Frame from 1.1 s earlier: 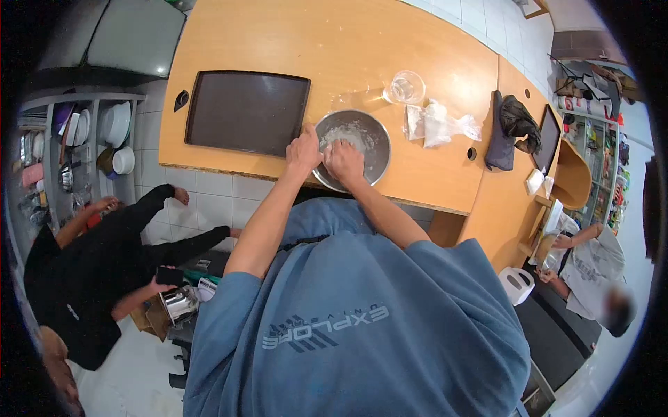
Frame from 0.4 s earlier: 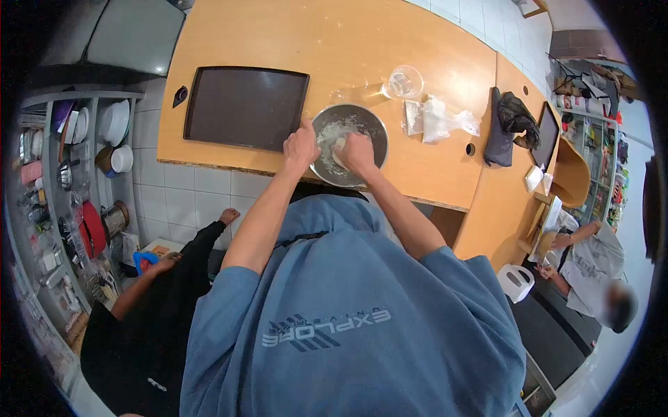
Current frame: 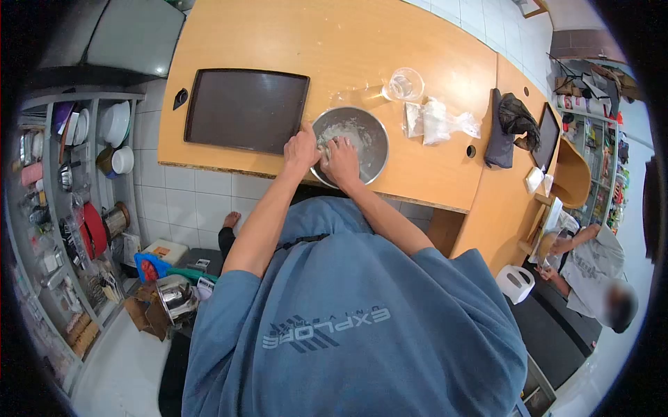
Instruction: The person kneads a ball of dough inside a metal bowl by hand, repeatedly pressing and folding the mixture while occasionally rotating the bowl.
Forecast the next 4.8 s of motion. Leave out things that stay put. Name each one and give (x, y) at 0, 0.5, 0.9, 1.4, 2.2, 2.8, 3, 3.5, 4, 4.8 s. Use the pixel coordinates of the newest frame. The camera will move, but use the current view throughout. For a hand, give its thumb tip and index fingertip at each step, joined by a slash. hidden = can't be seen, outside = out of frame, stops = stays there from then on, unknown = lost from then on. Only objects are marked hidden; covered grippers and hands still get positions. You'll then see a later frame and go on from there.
round metal mixing bowl: (348, 147) (348, 148) (347, 150) (347, 149) (348, 151) (347, 151) (348, 151) (347, 133) stops
pale ball of dough: (329, 155) (334, 152) (334, 148) (336, 157) (346, 154) (341, 149) (336, 152) (333, 135) (329, 127) (341, 144)
left hand: (315, 149)/(304, 130) (312, 148)/(303, 130) (312, 149)/(303, 130) (312, 149)/(303, 130) (312, 148)/(305, 131) (314, 151)/(303, 129) (313, 148)/(304, 129) (312, 135)/(303, 121) stops
right hand: (325, 154)/(330, 146) (327, 125)/(336, 134) (327, 149)/(343, 132) (334, 164)/(342, 145) (347, 152)/(352, 134) (329, 157)/(350, 140) (325, 154)/(347, 139) (333, 149)/(337, 118) (331, 138)/(338, 115) (343, 148)/(345, 126)

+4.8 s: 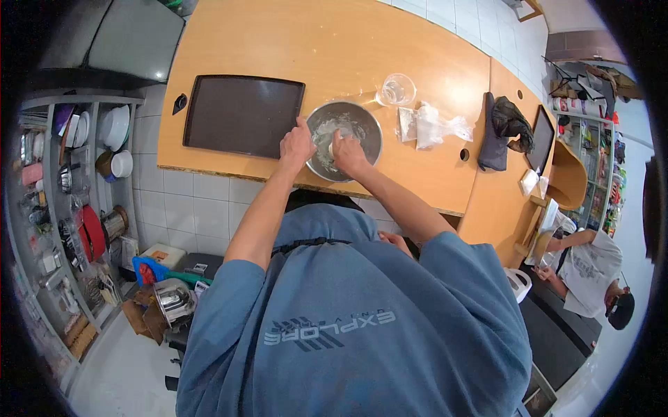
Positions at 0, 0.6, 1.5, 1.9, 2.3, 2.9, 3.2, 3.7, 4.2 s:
pale ball of dough: (335, 149) (340, 145) (330, 132) (340, 138) (327, 154) (338, 155) (341, 152) (332, 152) (332, 149)
right hand: (337, 153)/(339, 131) (338, 148)/(345, 129) (324, 134)/(336, 124) (336, 137)/(345, 127) (326, 158)/(330, 138) (325, 143)/(341, 130) (333, 151)/(342, 133) (327, 157)/(337, 144) (323, 135)/(343, 125)

